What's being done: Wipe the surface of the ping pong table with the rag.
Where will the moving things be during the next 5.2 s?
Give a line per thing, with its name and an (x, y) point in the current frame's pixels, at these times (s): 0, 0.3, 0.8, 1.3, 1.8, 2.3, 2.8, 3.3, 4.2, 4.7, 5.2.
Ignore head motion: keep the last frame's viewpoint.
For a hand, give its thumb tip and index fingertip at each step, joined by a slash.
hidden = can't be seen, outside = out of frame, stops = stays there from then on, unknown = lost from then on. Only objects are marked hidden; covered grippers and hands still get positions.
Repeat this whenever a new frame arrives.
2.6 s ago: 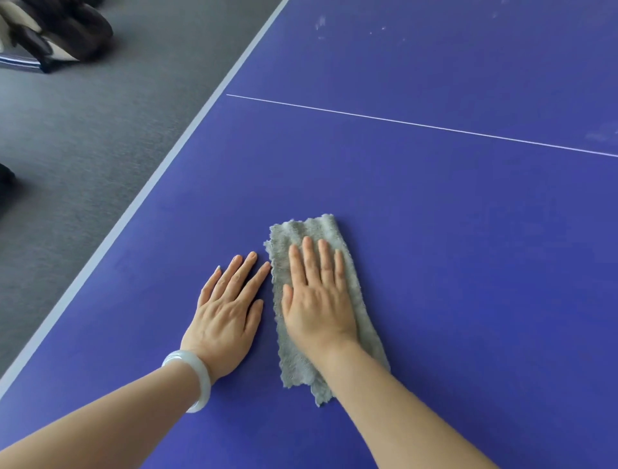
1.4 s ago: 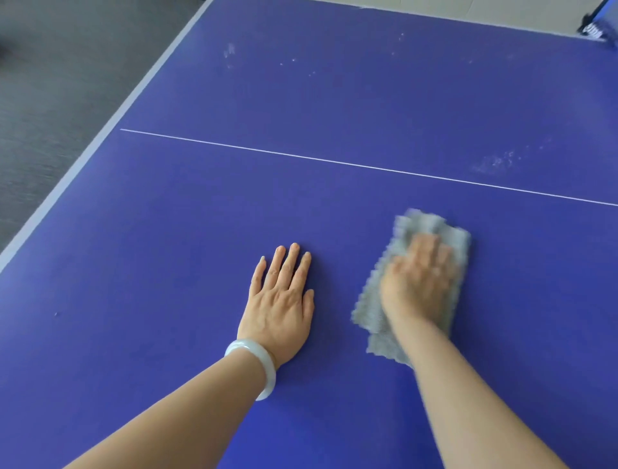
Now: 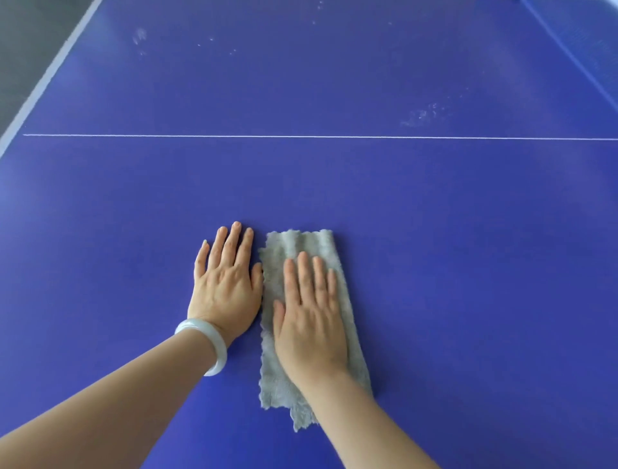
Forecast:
gray cleaning rag: (309, 324) (520, 343) (563, 357) (570, 311) outside (599, 301) (604, 299) (614, 220) (559, 190) (593, 243) (606, 300)
left hand: (252, 262)/(245, 230) (252, 265)/(244, 233) (436, 324)/(421, 282) (430, 322)/(417, 286) (431, 323)/(418, 286) (429, 323)/(417, 286) (502, 270)/(493, 233) (530, 237)/(510, 209) (525, 238)/(505, 210) (530, 238)/(505, 211) (533, 239)/(504, 212)
right hand: (283, 296)/(298, 259) (504, 313)/(511, 285) (546, 323)/(565, 293) (562, 283)/(575, 257) (612, 318)/(616, 291) (583, 272)/(583, 246) (583, 269)/(591, 239) (603, 197)/(607, 173) (550, 171)/(545, 151) (581, 225)/(562, 197) (584, 283)/(568, 250)

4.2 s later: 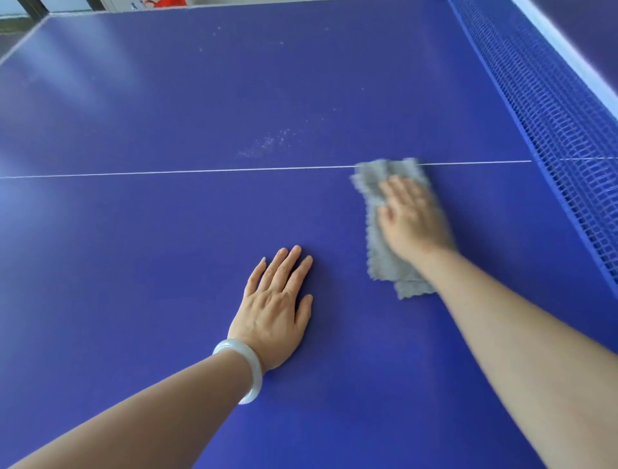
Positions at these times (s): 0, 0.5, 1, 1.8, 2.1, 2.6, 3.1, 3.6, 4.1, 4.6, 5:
gray cleaning rag: (404, 227) (404, 299) (392, 377) (456, 387) outside outside outside outside outside outside outside
left hand: (306, 293)/(306, 256) (308, 294)/(305, 256) (309, 295)/(305, 257) (368, 365)/(344, 311) (366, 361)/(345, 311) (364, 362)/(344, 312) (361, 362)/(342, 315) outside/(423, 460) outside/(423, 460) outside outside
right hand: (387, 205)/(389, 180) (384, 276)/(378, 239) (364, 354)/(363, 309) (432, 350)/(450, 308) outside outside outside outside outside outside outside

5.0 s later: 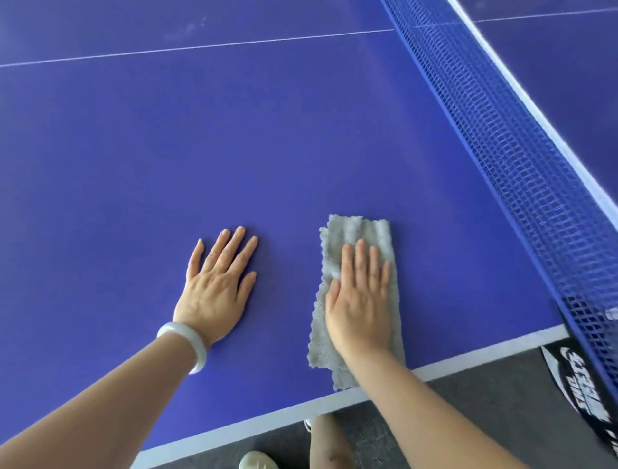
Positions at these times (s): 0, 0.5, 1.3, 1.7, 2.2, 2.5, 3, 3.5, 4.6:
gray cleaning rag: (357, 300) (387, 278) (255, 251) (348, 305) (178, 393) outside outside outside outside
left hand: (249, 271)/(250, 240) (183, 295)/(173, 264) (130, 310)/(127, 279) (118, 315)/(120, 281) (62, 432)/(73, 380) outside unknown
right hand: (340, 281)/(355, 247) (368, 261)/(376, 231) (229, 236)/(244, 200) (330, 288)/(329, 258) (150, 375)/(136, 342) outside unknown

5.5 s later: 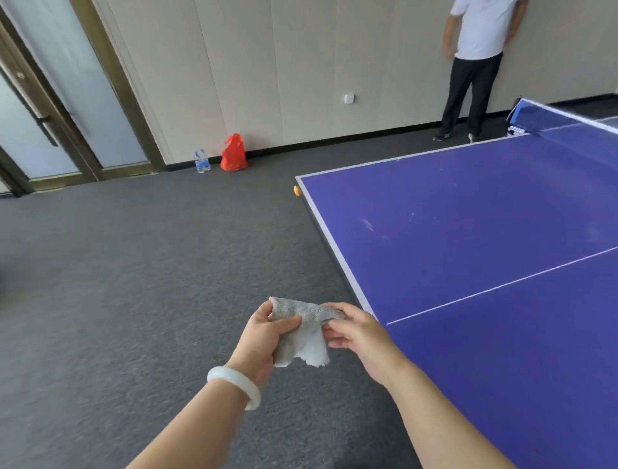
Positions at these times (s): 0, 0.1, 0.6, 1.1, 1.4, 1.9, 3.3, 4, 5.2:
gray cleaning rag: (303, 330) (321, 300) (401, 258) (420, 286) (383, 277) (384, 270) (394, 245) (356, 236) (367, 221)
left hand: (301, 322)/(297, 311) (324, 294)/(317, 278) (389, 252)/(397, 229) (372, 244)/(385, 236) (371, 244)/(383, 241) (370, 242)/(382, 240) (351, 212)/(358, 206) stops
right hand: (331, 321)/(318, 308) (351, 289)/(341, 283) (421, 265)/(422, 250) (422, 276)/(443, 272) (380, 265)/(405, 267) (382, 259)/(407, 262) (391, 232)/(414, 234) (353, 223)/(374, 225) (364, 210)/(383, 213)

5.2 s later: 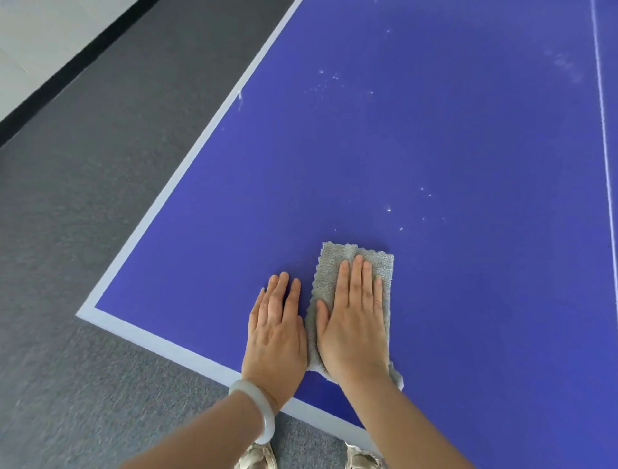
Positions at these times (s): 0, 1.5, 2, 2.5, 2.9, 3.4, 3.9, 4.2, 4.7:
gray cleaning rag: (351, 314) (352, 328) (270, 294) (263, 257) (291, 218) (293, 219) (302, 240) (224, 289) (195, 213)
left hand: (293, 314)/(291, 283) (224, 269)/(242, 243) (217, 262)/(231, 236) (187, 229)/(201, 208) (182, 226)/(197, 208) (175, 223)/(193, 205) (179, 240)/(185, 211) (145, 251)/(138, 220) (138, 250)/(127, 226)
right hand: (325, 296)/(353, 262) (333, 306)/(361, 275) (246, 280)/(266, 244) (245, 243)/(269, 212) (272, 203)/(295, 177) (273, 206)/(299, 181) (281, 229)/(299, 201) (200, 281)/(221, 247) (169, 206)/(181, 180)

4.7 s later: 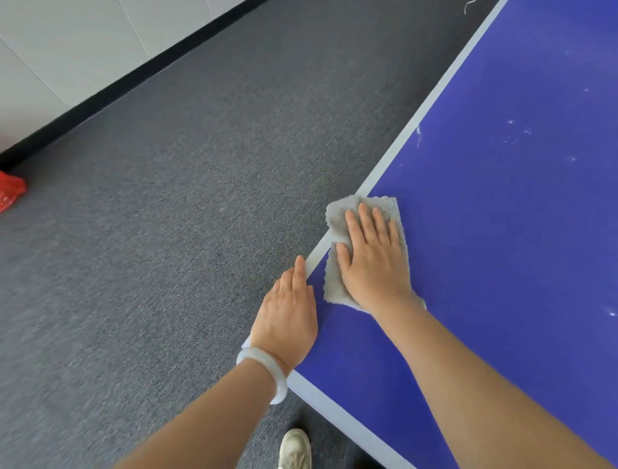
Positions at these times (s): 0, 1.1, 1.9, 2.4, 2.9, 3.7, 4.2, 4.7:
gray cleaning rag: (368, 255) (359, 328) (303, 303) (431, 399) (450, 398) (608, 373) outside outside
left hand: (307, 285)/(295, 253) (404, 329)/(384, 285) (313, 275)/(299, 241) (477, 403)/(445, 344) (388, 304)/(383, 266) (386, 306)/(379, 272) (505, 289)/(517, 256) (495, 292)/(506, 259)
right hand: (344, 243)/(355, 213) (440, 276)/(458, 247) (438, 276)/(456, 245) (440, 273)/(454, 243) (427, 382)/(430, 337) (590, 353)/outside (603, 336)/(616, 298) outside

